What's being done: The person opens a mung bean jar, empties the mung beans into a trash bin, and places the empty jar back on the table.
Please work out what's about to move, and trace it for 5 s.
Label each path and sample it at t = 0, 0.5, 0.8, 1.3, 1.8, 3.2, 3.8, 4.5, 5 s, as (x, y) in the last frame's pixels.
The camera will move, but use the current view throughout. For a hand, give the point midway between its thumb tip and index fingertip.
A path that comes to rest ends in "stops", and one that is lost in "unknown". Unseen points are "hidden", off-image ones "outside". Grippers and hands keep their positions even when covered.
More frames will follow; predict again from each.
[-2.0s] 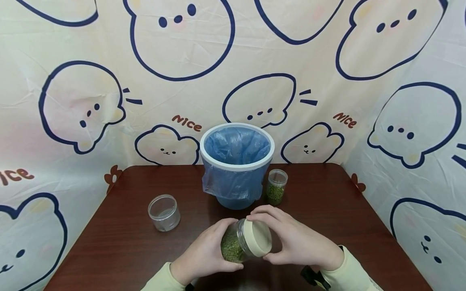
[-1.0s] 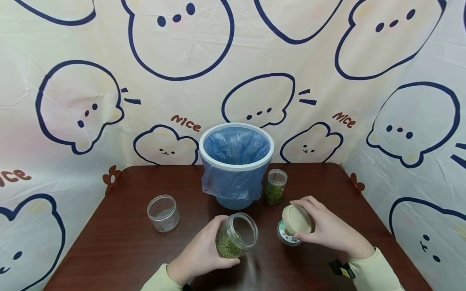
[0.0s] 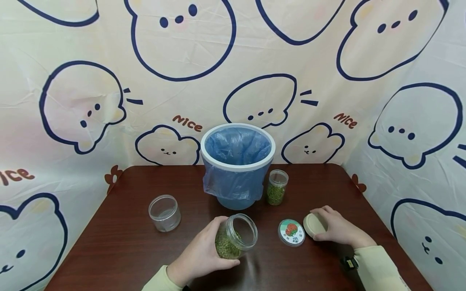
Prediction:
large clear plastic jar: (236, 237) (237, 238) (237, 238) (236, 235) (235, 233) (234, 232) (232, 233) (227, 224) (214, 200)
left hand: (231, 240) (232, 241) (232, 241) (230, 239) (230, 236) (229, 235) (227, 236) (219, 228) (209, 204)
right hand: (307, 226) (307, 227) (307, 227) (308, 208) (310, 186) (268, 156) (262, 162) stops

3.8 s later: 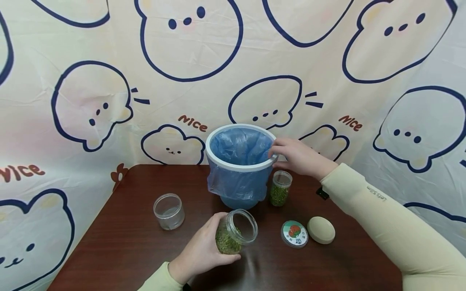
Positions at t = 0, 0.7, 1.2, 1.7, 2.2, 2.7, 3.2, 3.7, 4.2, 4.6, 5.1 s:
large clear plastic jar: (236, 232) (231, 224) (219, 199) (207, 168) (203, 154) (203, 149) (202, 145) (202, 143) (204, 141) stops
left hand: (230, 235) (223, 227) (214, 203) (201, 173) (198, 156) (195, 150) (195, 145) (195, 141) (194, 139) stops

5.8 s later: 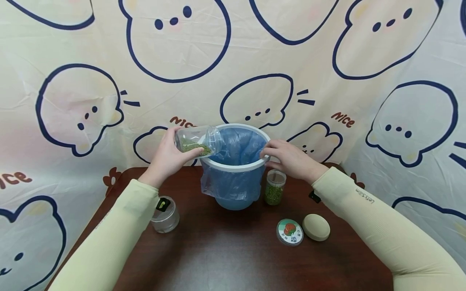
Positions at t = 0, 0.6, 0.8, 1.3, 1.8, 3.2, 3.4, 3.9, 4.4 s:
large clear plastic jar: (197, 141) (198, 141) (199, 141) (201, 141) (201, 140) (203, 141) (204, 140) stops
left hand: (188, 138) (187, 136) (187, 136) (188, 136) (189, 135) (191, 134) (192, 134) (194, 133) (196, 133)

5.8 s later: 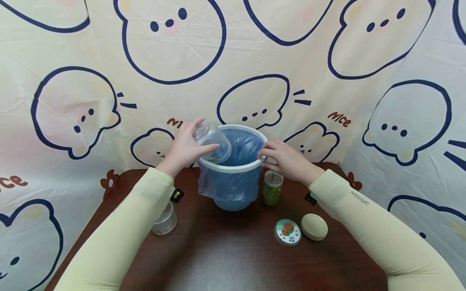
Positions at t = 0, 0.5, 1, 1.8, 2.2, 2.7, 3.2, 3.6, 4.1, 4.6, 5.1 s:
large clear plastic jar: (212, 142) (216, 143) (218, 144) (216, 143) (217, 144) (218, 144) (216, 143) (215, 142) (214, 141) (206, 143) (200, 147)
left hand: (206, 131) (213, 133) (216, 137) (212, 130) (213, 131) (213, 132) (208, 133) (210, 137) (207, 140) (196, 142) (184, 147)

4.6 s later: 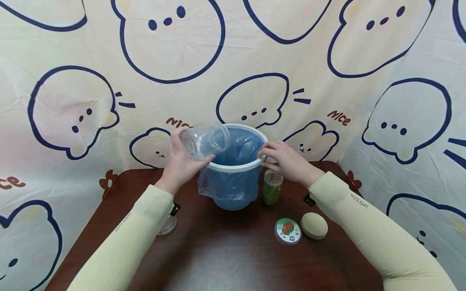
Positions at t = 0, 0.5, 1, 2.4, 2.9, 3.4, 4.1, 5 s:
large clear plastic jar: (205, 142) (199, 147) (198, 153) (197, 169) (198, 185) (198, 202) (198, 210) (196, 220)
left hand: (196, 142) (184, 146) (184, 154) (187, 171) (191, 187) (192, 203) (193, 211) (192, 221)
right hand: (255, 164) (255, 164) (255, 164) (266, 170) (275, 188) (279, 197) (278, 208) (278, 217)

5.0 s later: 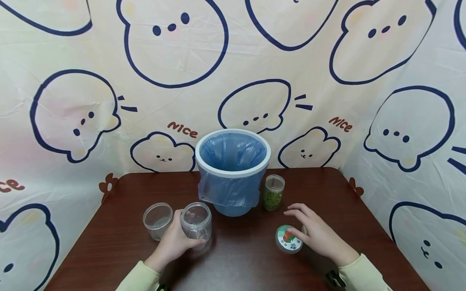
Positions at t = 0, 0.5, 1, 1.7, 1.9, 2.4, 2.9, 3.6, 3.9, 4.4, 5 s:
left hand: (192, 227) (192, 230) (191, 231) (189, 233) (189, 233) (187, 229) (184, 218) (197, 207) (206, 205) (217, 212) (221, 216)
right hand: (280, 223) (282, 224) (283, 224) (282, 225) (282, 225) (283, 225) (286, 223) (286, 200) (277, 190) (273, 182) (270, 183)

